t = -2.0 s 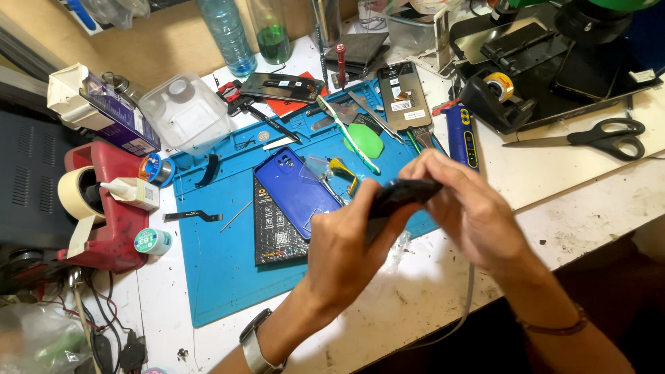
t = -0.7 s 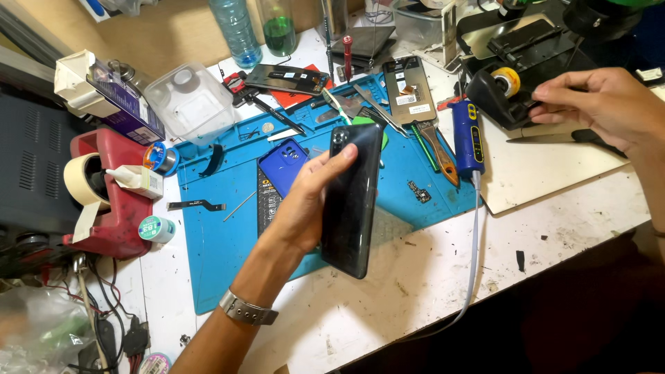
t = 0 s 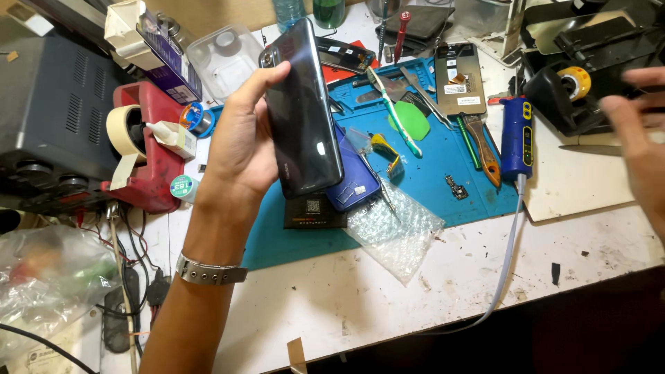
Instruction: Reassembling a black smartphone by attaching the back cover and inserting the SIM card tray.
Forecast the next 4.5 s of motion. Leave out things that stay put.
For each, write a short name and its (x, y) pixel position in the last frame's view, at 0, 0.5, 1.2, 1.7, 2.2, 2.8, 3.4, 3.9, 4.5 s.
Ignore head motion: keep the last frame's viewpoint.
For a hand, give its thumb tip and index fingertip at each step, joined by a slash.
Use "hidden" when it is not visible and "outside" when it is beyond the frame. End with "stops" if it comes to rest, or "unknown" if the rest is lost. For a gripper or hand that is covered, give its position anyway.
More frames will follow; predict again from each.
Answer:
black smartphone: (301, 109) (268, 104) (282, 107) (308, 132) (342, 157) (355, 160) (360, 171) (358, 162) (360, 164)
SIM card tray: hidden hidden hidden (380, 129) (385, 135) (385, 134) (397, 155) (398, 142) (394, 139)
left hand: (286, 66)/(304, 78) (244, 57)/(256, 63) (269, 66)/(285, 74) (320, 99)/(328, 86) (377, 128)/(375, 141) (389, 140)/(385, 149) (395, 158)/(395, 165) (396, 154)/(394, 152) (397, 149)/(392, 152)
right hand: (611, 92)/(627, 74) (357, 197)/(336, 185) (358, 195)/(349, 186) (393, 141)/(404, 105) (394, 131)/(417, 101) (388, 138)/(410, 103) (398, 159)/(414, 116) (401, 139)/(415, 104) (396, 142)/(404, 107)

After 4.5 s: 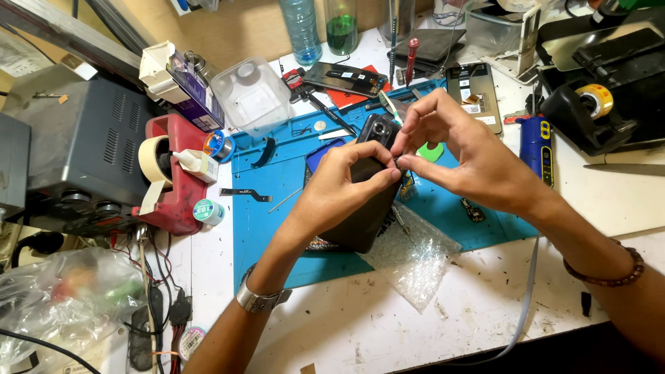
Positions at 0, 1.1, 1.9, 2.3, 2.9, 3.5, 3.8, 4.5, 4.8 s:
black smartphone: (365, 187) (365, 187) (365, 189) (367, 191) (376, 192) (372, 190) (372, 190) (381, 200) (389, 222)
SIM card tray: (397, 162) (395, 160) (396, 154) (393, 160) (399, 156) (397, 152) (397, 153) (431, 132) (427, 156)
left hand: (400, 171)/(396, 174) (397, 162)/(385, 173) (396, 158)/(392, 166) (395, 162)/(385, 165) (399, 167)/(404, 166) (398, 165)/(400, 159) (399, 166)/(400, 164) (406, 156)/(435, 174) (425, 176)/(462, 220)
right hand: (398, 165)/(404, 132) (403, 166)/(409, 126) (408, 157)/(418, 119) (397, 164)/(407, 127) (402, 153)/(417, 125) (401, 151)/(416, 126) (399, 152)/(427, 130) (442, 136)/(487, 91) (443, 150)/(477, 102)

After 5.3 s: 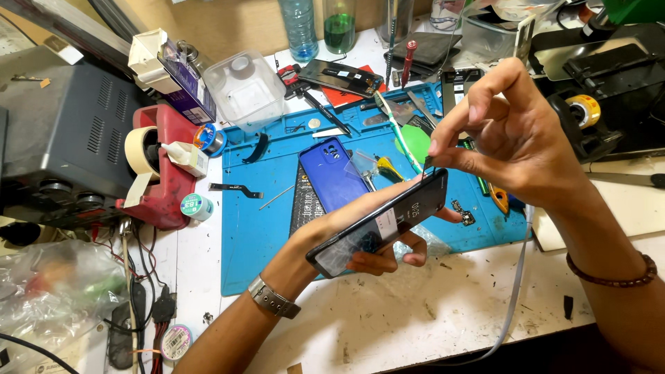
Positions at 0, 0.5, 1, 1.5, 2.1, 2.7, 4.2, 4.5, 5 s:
black smartphone: (380, 222) (378, 224) (374, 223) (366, 195) (354, 178) (351, 173) (361, 183) (364, 179) (367, 182)
left hand: (423, 179)/(464, 224) (417, 180)/(465, 223) (418, 172)/(472, 224) (375, 137)/(417, 177) (318, 109)/(401, 136) (315, 105)/(366, 136) (365, 132)/(345, 132) (367, 130)/(337, 132) (383, 139)/(350, 134)
right hand: (444, 160)/(479, 117) (437, 167)/(463, 128) (439, 180)/(460, 145) (428, 132)/(463, 89) (441, 107)/(443, 86) (401, 152)/(396, 146) (407, 144)/(400, 102) (409, 143)/(407, 101) (405, 147)/(408, 104)

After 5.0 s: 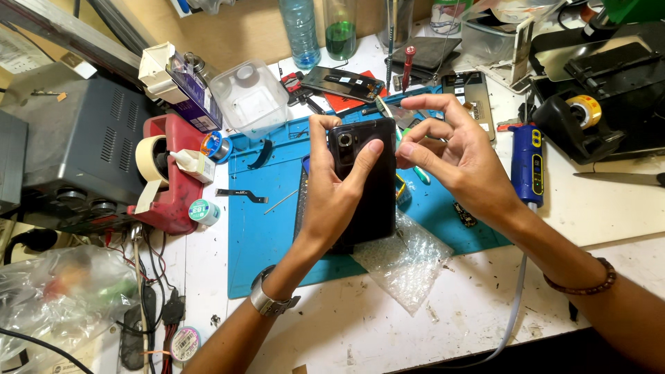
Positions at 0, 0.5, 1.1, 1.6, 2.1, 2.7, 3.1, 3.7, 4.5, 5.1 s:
black smartphone: (364, 183) (372, 183) (377, 195) (356, 153) (353, 131) (368, 189) (362, 186) (403, 182) (409, 190) (418, 200)
left hand: (378, 141)/(346, 137) (387, 154)/(353, 143) (379, 153)/(355, 146) (318, 116)/(309, 125) (311, 125)/(297, 113) (364, 151)/(355, 118) (357, 147)/(353, 122) (397, 200)/(390, 181) (409, 198)/(391, 187) (420, 202)/(407, 190)
right hand: (400, 149)/(403, 107) (400, 150)/(400, 124) (407, 147)/(410, 156) (420, 113)/(376, 141) (412, 136)/(416, 94) (491, 78)/(490, 67) (610, 105)/(607, 105) (600, 131)/(604, 129) (622, 133)/(620, 137) (650, 144)/(644, 137)

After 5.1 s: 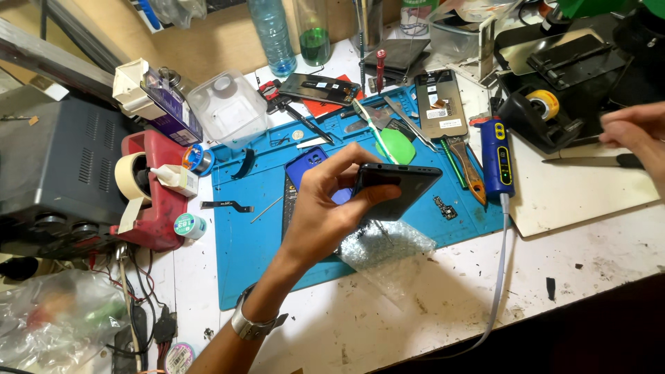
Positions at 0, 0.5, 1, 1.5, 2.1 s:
black smartphone: (395, 189) (401, 207) (396, 203) (410, 202) (430, 207)
left hand: (396, 191)/(384, 181) (414, 202)/(392, 203) (424, 212)/(397, 212) (428, 212)/(416, 205) (450, 256)/(456, 276)
right hand: (609, 122)/(604, 116) (442, 201)/(421, 114) (432, 202)/(428, 126) (430, 198)/(431, 187) (481, 213)/(454, 202)

